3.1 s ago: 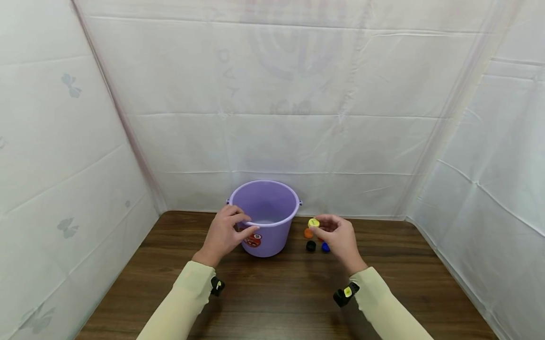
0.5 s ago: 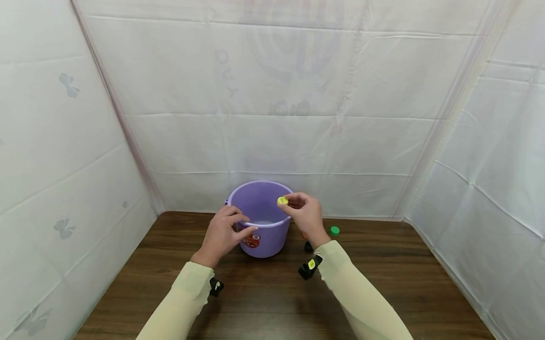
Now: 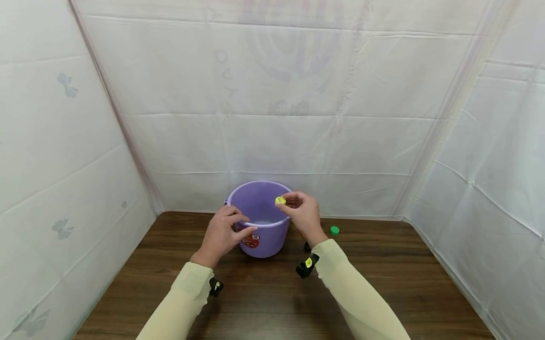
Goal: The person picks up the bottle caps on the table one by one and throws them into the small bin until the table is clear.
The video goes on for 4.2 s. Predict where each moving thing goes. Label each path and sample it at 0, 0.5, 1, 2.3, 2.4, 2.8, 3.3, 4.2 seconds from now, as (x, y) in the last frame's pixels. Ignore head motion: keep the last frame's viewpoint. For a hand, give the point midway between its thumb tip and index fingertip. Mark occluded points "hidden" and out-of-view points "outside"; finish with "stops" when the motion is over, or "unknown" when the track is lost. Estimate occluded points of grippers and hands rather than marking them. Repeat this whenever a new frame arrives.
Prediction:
right hand: (272, 202) (271, 201) (271, 198) (284, 203) (286, 205) (293, 210) (302, 217) unknown

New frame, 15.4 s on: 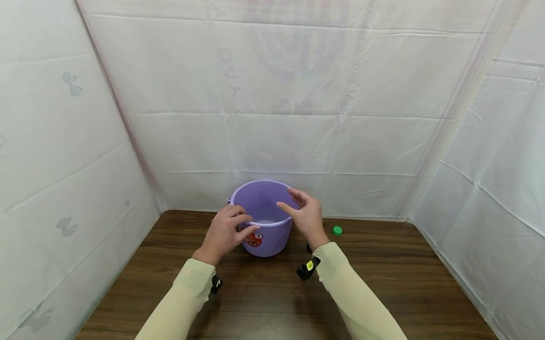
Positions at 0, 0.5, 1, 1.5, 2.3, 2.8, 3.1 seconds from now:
right hand: (275, 197) (278, 198) (284, 201) (293, 207) (300, 221) (302, 230) unknown

